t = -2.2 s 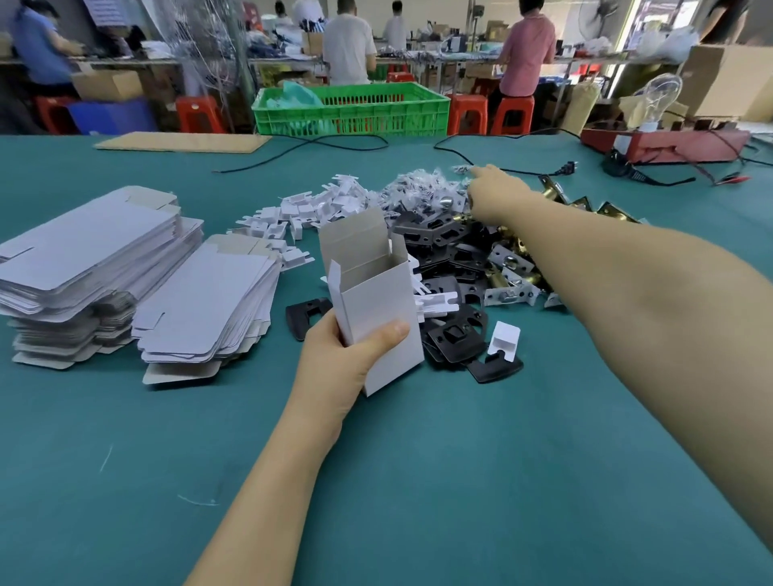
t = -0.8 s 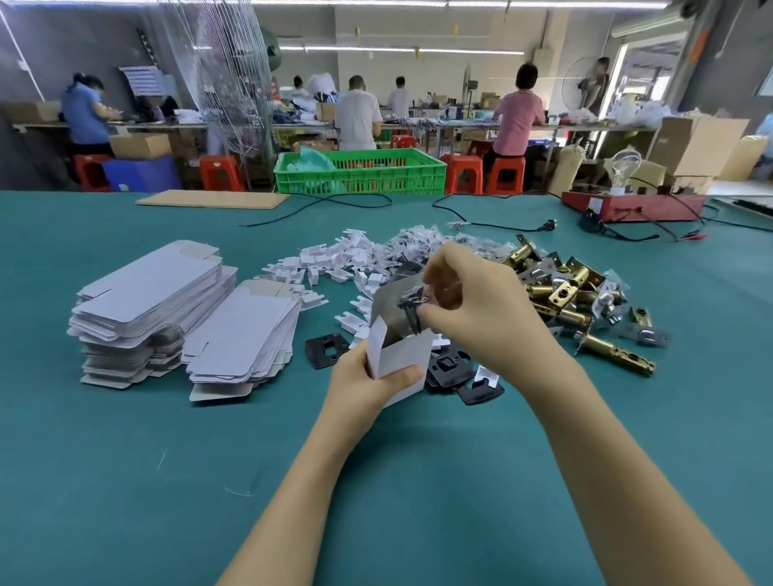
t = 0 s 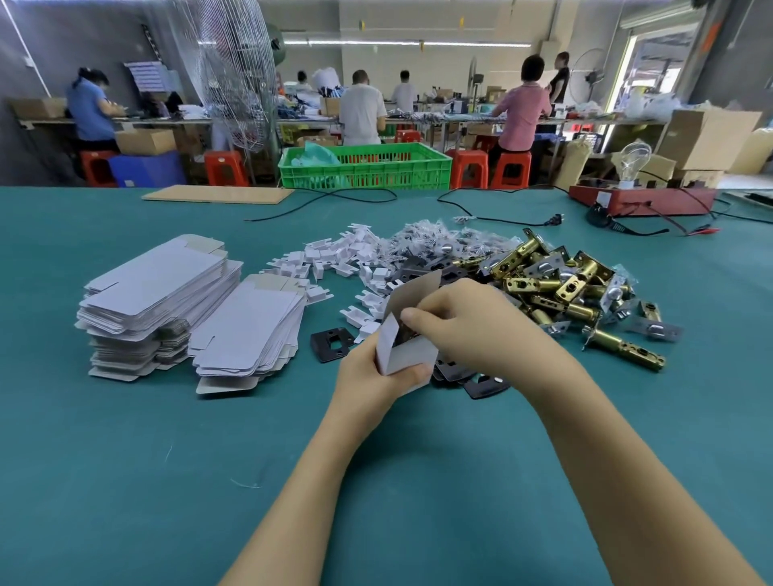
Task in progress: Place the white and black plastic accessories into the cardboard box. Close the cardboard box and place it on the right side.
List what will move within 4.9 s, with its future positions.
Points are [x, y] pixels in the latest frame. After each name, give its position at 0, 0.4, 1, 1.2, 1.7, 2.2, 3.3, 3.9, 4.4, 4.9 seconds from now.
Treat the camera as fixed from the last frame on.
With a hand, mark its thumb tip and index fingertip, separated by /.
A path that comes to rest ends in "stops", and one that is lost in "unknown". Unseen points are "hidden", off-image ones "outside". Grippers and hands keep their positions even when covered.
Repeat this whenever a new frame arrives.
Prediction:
white cardboard box: [408, 340] [407, 346] [455, 363] [451, 365] [448, 367] stops
left hand: [430, 365]/[421, 340] [429, 362]/[426, 342] [446, 351]/[420, 303] [431, 325]/[438, 315] [428, 328]/[428, 295] [426, 325]/[444, 309] [429, 327]/[432, 307] [412, 315]/[427, 308] [412, 314]/[432, 300] [416, 326]/[431, 320]
right hand: [406, 311]/[448, 337] [391, 314]/[399, 330] [486, 311]/[435, 310] [476, 307]/[428, 313] [460, 317]/[428, 312] [458, 315]/[451, 301] [462, 328]/[452, 307] [460, 317]/[449, 311] [460, 316]/[452, 306] [462, 323]/[454, 321]

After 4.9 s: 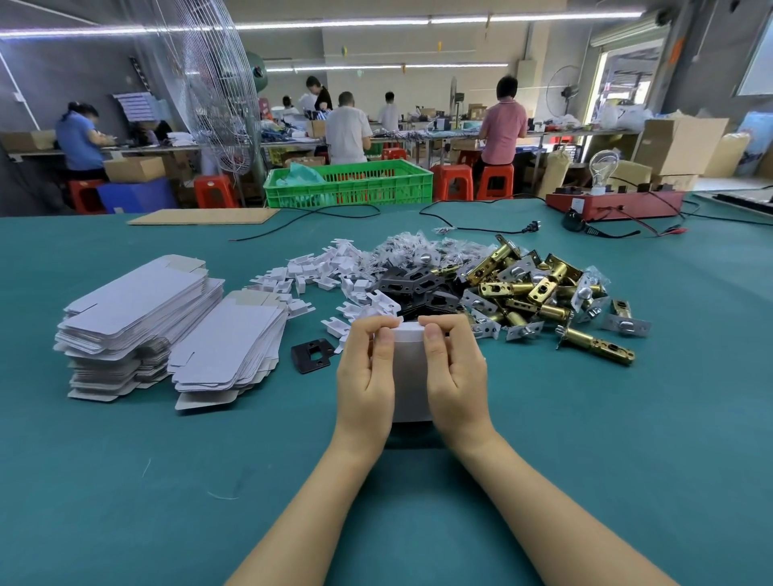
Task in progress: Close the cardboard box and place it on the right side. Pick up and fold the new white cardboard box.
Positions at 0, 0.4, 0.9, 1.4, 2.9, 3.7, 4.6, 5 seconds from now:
white cardboard box: [409, 370] [409, 372] [406, 361] [415, 349] [595, 380] [614, 380] stops
white cardboard box: [226, 337] [226, 337] [226, 337] [226, 337] [226, 337] [226, 337] [228, 327] [377, 307]
left hand: [385, 331]/[399, 324] [383, 331]/[396, 334] [394, 336]/[380, 304] [393, 339]/[390, 331] [392, 341]/[398, 345] [393, 345]/[404, 356] [228, 346]/[221, 350] [340, 334]/[348, 352]
right hand: [430, 326]/[420, 323] [430, 330]/[421, 328] [402, 336]/[429, 301] [415, 336]/[424, 325] [550, 377]/[555, 344] [503, 332]/[504, 332] [491, 347]/[485, 350] [500, 350]/[493, 347]

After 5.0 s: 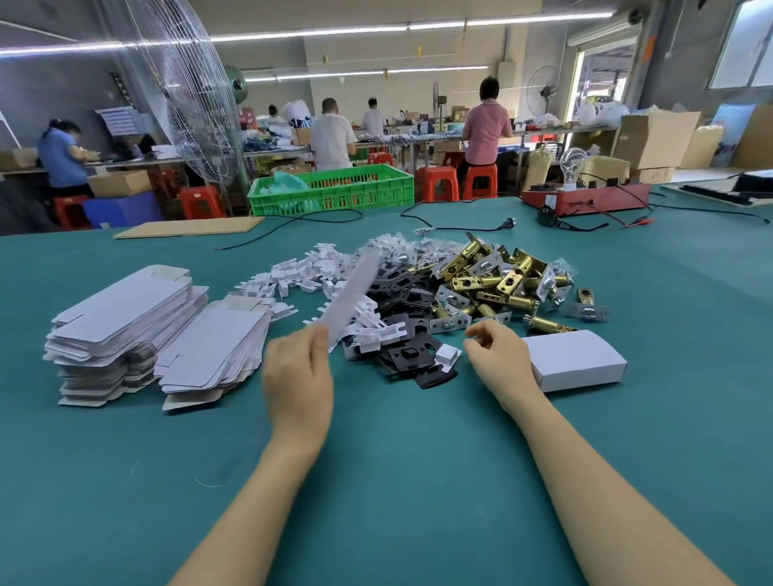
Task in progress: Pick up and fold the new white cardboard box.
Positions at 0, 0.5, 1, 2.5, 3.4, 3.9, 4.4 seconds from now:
white cardboard box: [345, 302] [390, 316] [398, 322] [378, 306] [376, 313] [369, 318] [367, 325]
left hand: [315, 329]/[324, 347] [363, 347]/[369, 336] [386, 368]/[382, 336] [379, 335]/[354, 313] [374, 338]/[358, 316] [358, 332]/[362, 320] [370, 335]/[378, 332]
right hand: [470, 339]/[462, 336] [436, 317]/[436, 332] [404, 348]/[448, 297] [365, 363]/[428, 285] [367, 369]/[418, 298] [393, 360]/[406, 292] [399, 365]/[395, 299]

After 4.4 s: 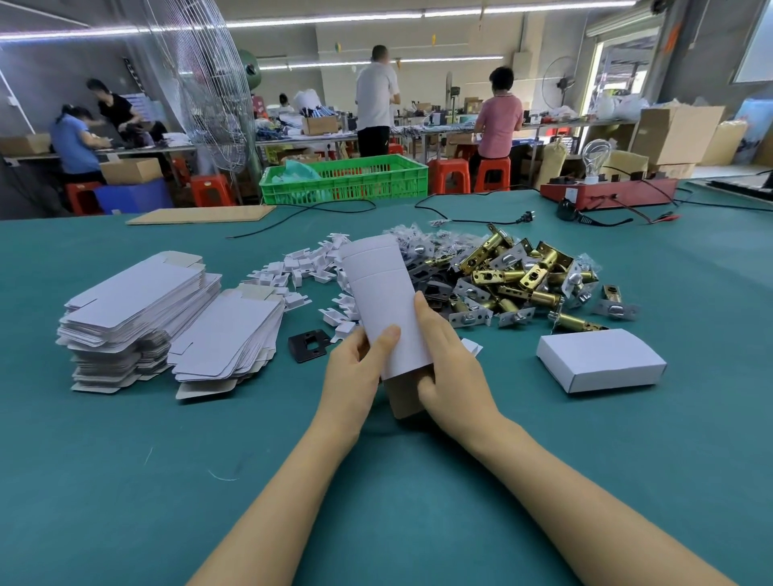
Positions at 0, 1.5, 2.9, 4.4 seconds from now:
white cardboard box: [389, 318] [411, 313] [437, 330] [437, 312]
left hand: [391, 328]/[399, 325] [401, 302]/[396, 294] [440, 312]/[425, 324] [423, 319]/[408, 284]
right hand: [419, 360]/[417, 291] [407, 305]/[415, 295] [490, 275]/[446, 313] [421, 276]/[427, 266]

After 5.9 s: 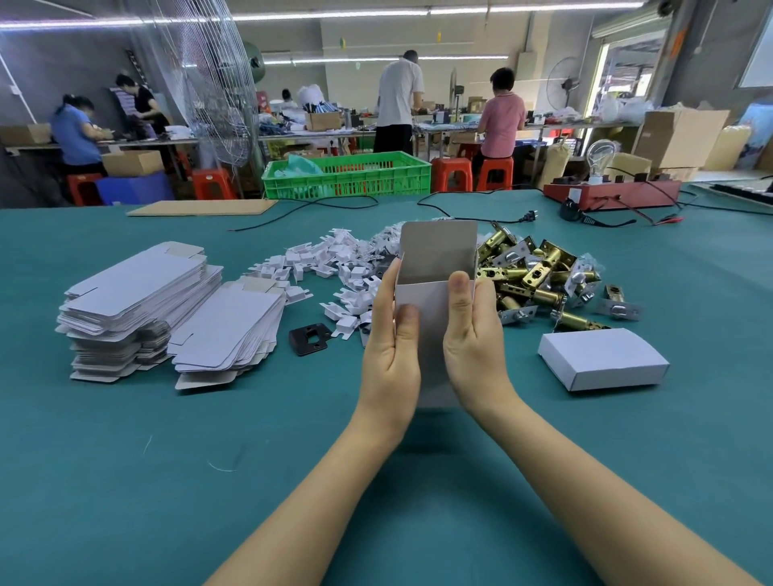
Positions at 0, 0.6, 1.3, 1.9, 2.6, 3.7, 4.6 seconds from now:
white cardboard box: [434, 320] [421, 328] [424, 331] [423, 337] [424, 345] stops
left hand: [408, 306]/[401, 262] [395, 276]/[397, 282] [398, 283]/[417, 252] [395, 280]/[415, 270] [404, 264]/[413, 268] [402, 271]/[422, 268] [402, 269]/[420, 279]
right hand: [458, 277]/[450, 302] [461, 276]/[424, 281] [442, 269]/[409, 278] [448, 277]/[429, 264] [446, 265]/[435, 271] [440, 272]/[435, 273] [451, 271]/[444, 286]

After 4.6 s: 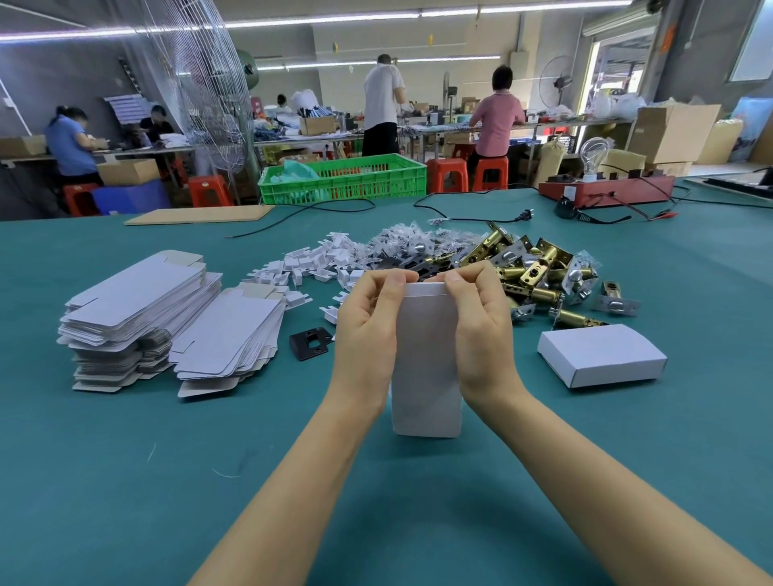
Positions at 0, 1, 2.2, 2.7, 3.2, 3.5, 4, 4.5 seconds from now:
white cardboard box: [425, 350] [425, 355] [428, 329] [417, 330] stops
left hand: [400, 272]/[418, 281] [399, 294]/[428, 291] [429, 338]/[419, 319] [387, 329]/[363, 313] [407, 339]/[394, 324] [427, 364]/[410, 320] [425, 357]/[407, 326] [428, 356]/[409, 325]
right hand: [449, 272]/[442, 287] [451, 288]/[434, 290] [433, 287]/[422, 307] [444, 353]/[427, 323] [425, 335]/[419, 321] [428, 344]/[419, 326] [437, 325]/[433, 316] [543, 277]/[530, 263]

